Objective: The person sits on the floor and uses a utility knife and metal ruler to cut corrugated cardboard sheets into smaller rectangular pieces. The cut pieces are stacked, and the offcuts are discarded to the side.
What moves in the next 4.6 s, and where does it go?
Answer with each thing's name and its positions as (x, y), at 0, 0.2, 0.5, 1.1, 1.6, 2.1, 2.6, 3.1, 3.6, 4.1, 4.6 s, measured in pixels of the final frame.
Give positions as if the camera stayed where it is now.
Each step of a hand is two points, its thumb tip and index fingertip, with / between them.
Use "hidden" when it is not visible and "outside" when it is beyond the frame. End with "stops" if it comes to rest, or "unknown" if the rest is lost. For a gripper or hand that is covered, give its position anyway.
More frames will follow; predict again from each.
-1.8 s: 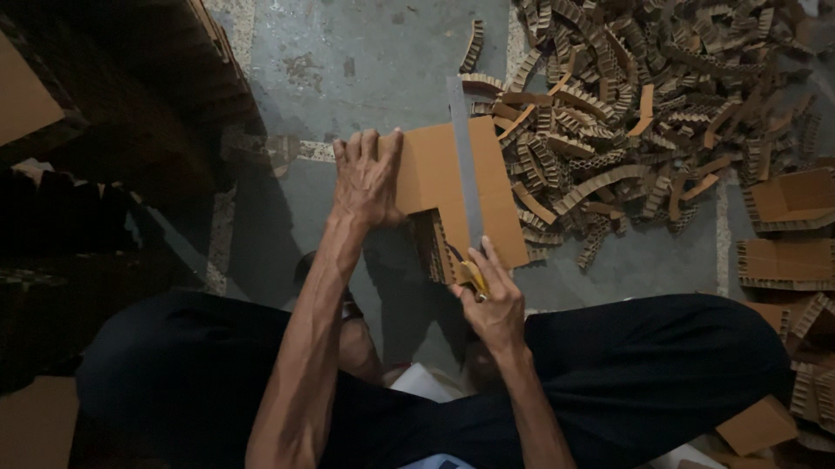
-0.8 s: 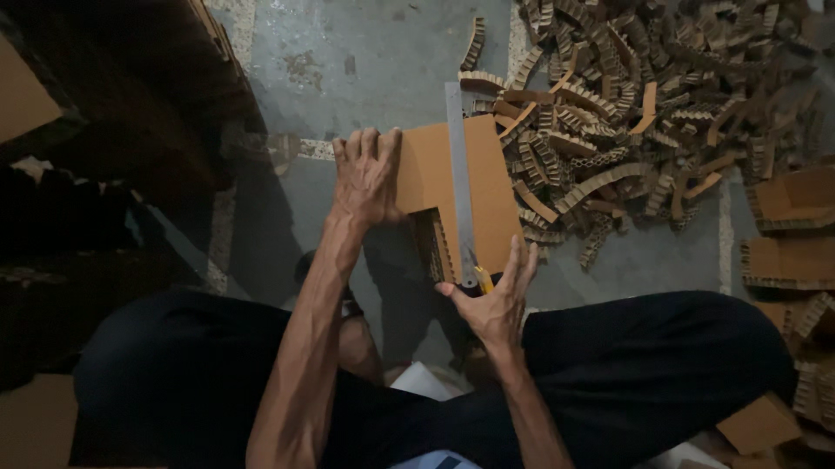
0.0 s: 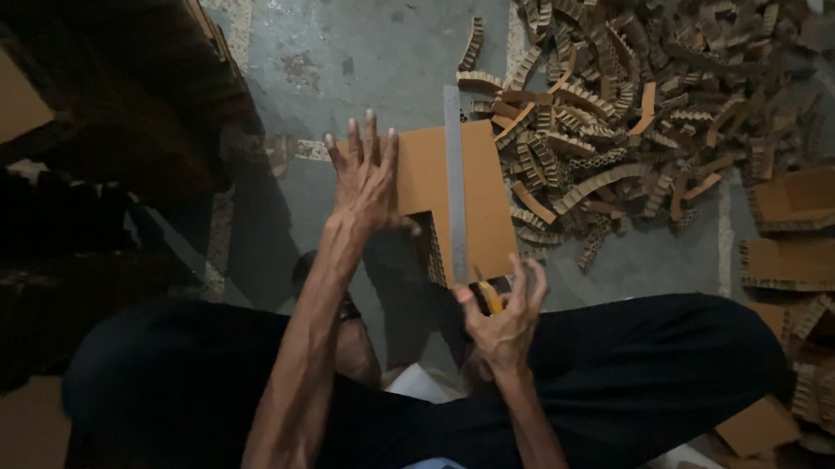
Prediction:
metal ruler: (457, 189) (453, 187) (436, 184) (432, 190) stops
yellow utility knife: (491, 297) (472, 284) (469, 284) (480, 298) (480, 307) stops
left hand: (414, 236)/(389, 131) (434, 233)/(399, 133) (431, 231)/(410, 132) (431, 234)/(416, 139) (431, 238)/(414, 142) (431, 236)/(413, 140) (432, 238)/(416, 142) stops
right hand: (458, 292)/(514, 257) (454, 277)/(472, 247) (453, 276)/(463, 251) (458, 286)/(470, 272) (454, 290)/(461, 271) (455, 290)/(459, 271) (457, 292)/(460, 276) (455, 294)/(460, 275) (455, 293)/(460, 275) (457, 292)/(460, 297) (456, 292)/(460, 275)

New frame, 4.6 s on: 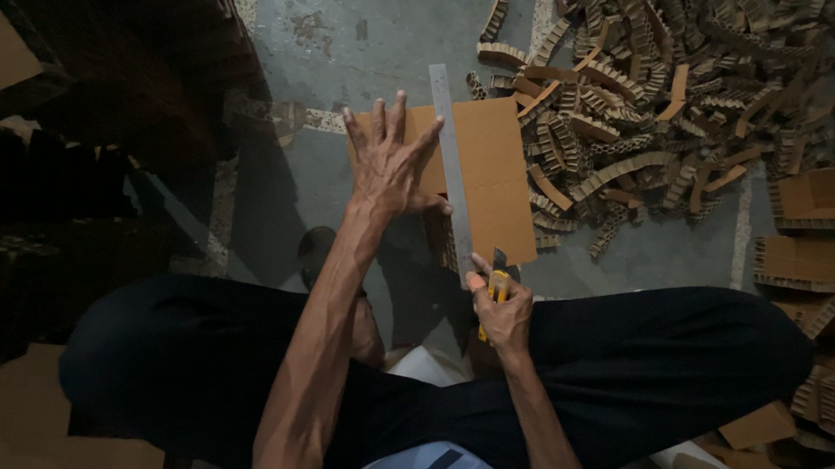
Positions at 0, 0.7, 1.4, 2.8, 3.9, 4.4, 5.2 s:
yellow utility knife: (496, 293) (497, 293) (495, 294) (470, 168) (458, 153) (457, 134) (482, 280)
left hand: (447, 223)/(440, 120) (449, 223)/(441, 120) (446, 221)/(440, 119) (442, 207)/(432, 119) (442, 182)/(438, 118) (441, 205)/(436, 120) (444, 219)/(434, 111)
right hand: (470, 278)/(475, 260) (473, 276)/(475, 288) (471, 279)/(470, 268) (469, 171)/(471, 147) (454, 155)/(455, 130) (456, 135)/(454, 137) (479, 286)/(484, 264)

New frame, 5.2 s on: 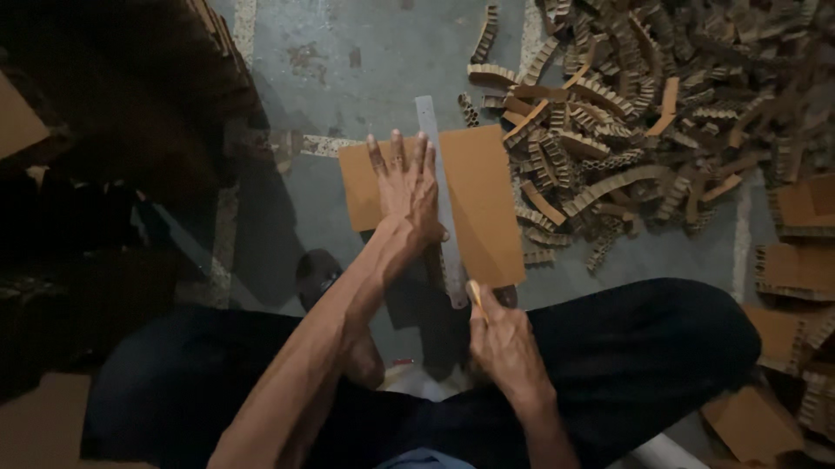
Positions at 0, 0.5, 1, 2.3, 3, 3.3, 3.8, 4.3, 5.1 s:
metal ruler: (442, 202) (444, 205) (445, 200) (474, 193) stops
yellow utility knife: (479, 304) (485, 333) (489, 313) (462, 177) (458, 164) (450, 157) (473, 271) (479, 311) (473, 318)
left hand: (441, 244)/(428, 143) (441, 245)/(428, 146) (442, 238)/(427, 140) (407, 229)/(403, 140) (404, 233)/(404, 139) (405, 213)/(404, 140) (404, 184)/(407, 135) (408, 223)/(406, 140) (405, 227)/(405, 140)
right hand: (476, 310)/(481, 287) (483, 346)/(485, 330) (462, 304)/(478, 305) (457, 173)/(462, 152) (453, 161)/(451, 152) (451, 159)/(450, 141) (473, 275)/(470, 253) (473, 311)/(472, 284) (465, 322)/(474, 293)

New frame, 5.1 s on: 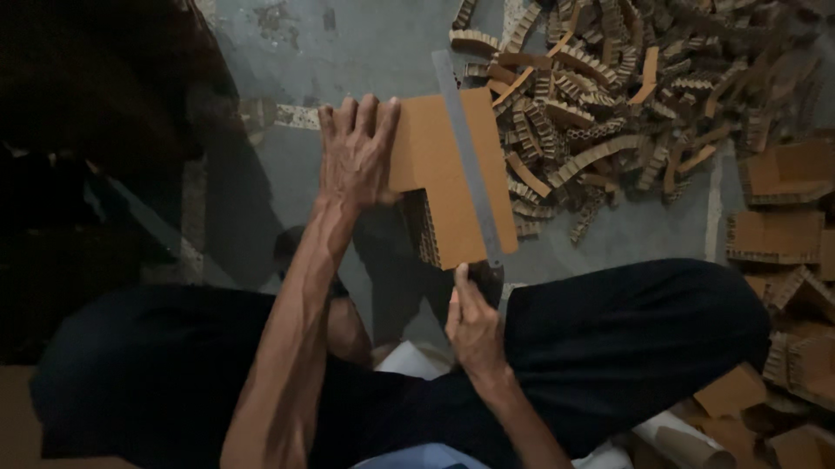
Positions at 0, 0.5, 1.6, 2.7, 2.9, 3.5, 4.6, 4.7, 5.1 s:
metal ruler: (470, 160) (470, 160) (470, 160) (479, 162) (493, 150) (452, 128) stops
yellow utility knife: (463, 287) (470, 328) (420, 125) (520, 301) (505, 291) (481, 230) (419, 94) (423, 108) (456, 235)
L-shaped cardboard sheet: (436, 159) (433, 162) (425, 159) (426, 135) (403, 140) (395, 141) stops
left hand: (392, 195)/(391, 100) (375, 180)/(390, 99) (386, 169)/(379, 94) (437, 193)/(352, 100) (435, 226)/(323, 164) (416, 261)/(395, 171) (427, 260)/(396, 167) stops
right hand: (455, 291)/(464, 261) (466, 319)/(464, 291) (423, 136)/(422, 120) (507, 263)/(512, 249) (491, 257)/(501, 240) (469, 209)/(498, 176) (418, 85)/(421, 93) (428, 100)/(436, 116) (444, 214)/(447, 205)

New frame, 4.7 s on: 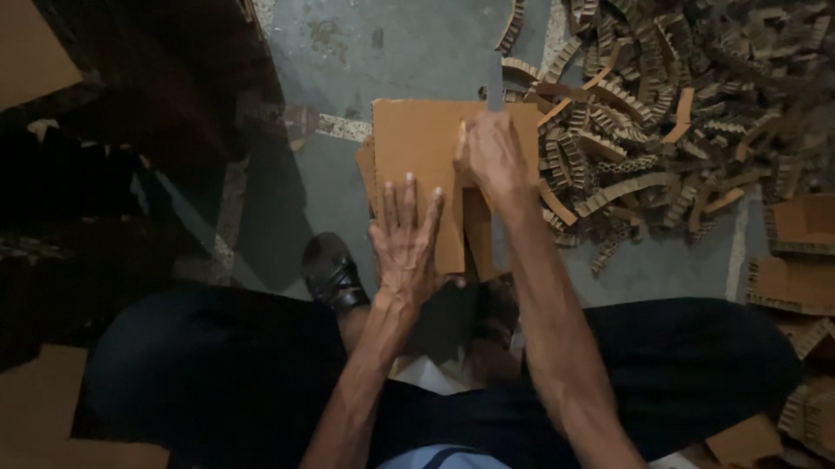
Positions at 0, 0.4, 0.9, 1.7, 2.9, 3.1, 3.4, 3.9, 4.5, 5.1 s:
metal ruler: (497, 159) (497, 159) (492, 167) (474, 173) stops
yellow utility knife: (465, 138) (490, 263) (507, 225) (495, 230) (491, 230) (491, 230) (490, 228) (494, 160) (500, 245) (504, 212)
left hand: (456, 285)/(438, 194) (455, 289)/(434, 195) (466, 196)/(443, 101) (466, 200)/(444, 106) (464, 200)/(458, 118) (464, 201)/(459, 117) (463, 199)/(460, 117) (457, 195)/(459, 118) (458, 207)/(460, 118) (459, 202)/(460, 119)
right hand: (471, 132)/(476, 147) (480, 242)/(482, 233) (491, 210)/(502, 204) (482, 219)/(487, 215) (476, 217)/(484, 211) (477, 217)/(483, 212) (472, 217)/(481, 213) (490, 154)/(501, 133) (480, 226)/(496, 221) (492, 207)/(511, 180)

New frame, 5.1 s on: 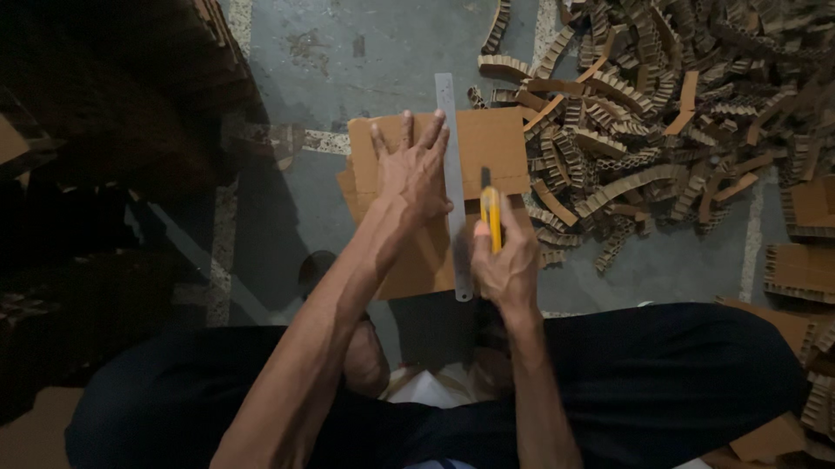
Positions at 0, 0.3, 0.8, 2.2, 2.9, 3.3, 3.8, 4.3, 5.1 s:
metal ruler: (454, 188) (455, 187) (454, 185) (496, 178) stops
yellow utility knife: (493, 224) (479, 165) (477, 149) (488, 183) (483, 165) (492, 234) (517, 244) (471, 163) (465, 155)
left hand: (447, 214)/(443, 126) (445, 209)/(444, 126) (448, 207)/(446, 126) (459, 312)/(439, 201) (465, 312)/(439, 202) (464, 304)/(439, 200) (460, 306)/(441, 199) (467, 306)/(444, 197) (467, 308)/(443, 198)
right hand: (479, 219)/(500, 189) (475, 160)/(484, 132) (471, 145)/(469, 125) (481, 173)/(494, 144) (467, 130)/(463, 122) (480, 208)/(480, 198) (509, 227)/(505, 199) (464, 152)/(472, 122) (465, 148)/(459, 131)

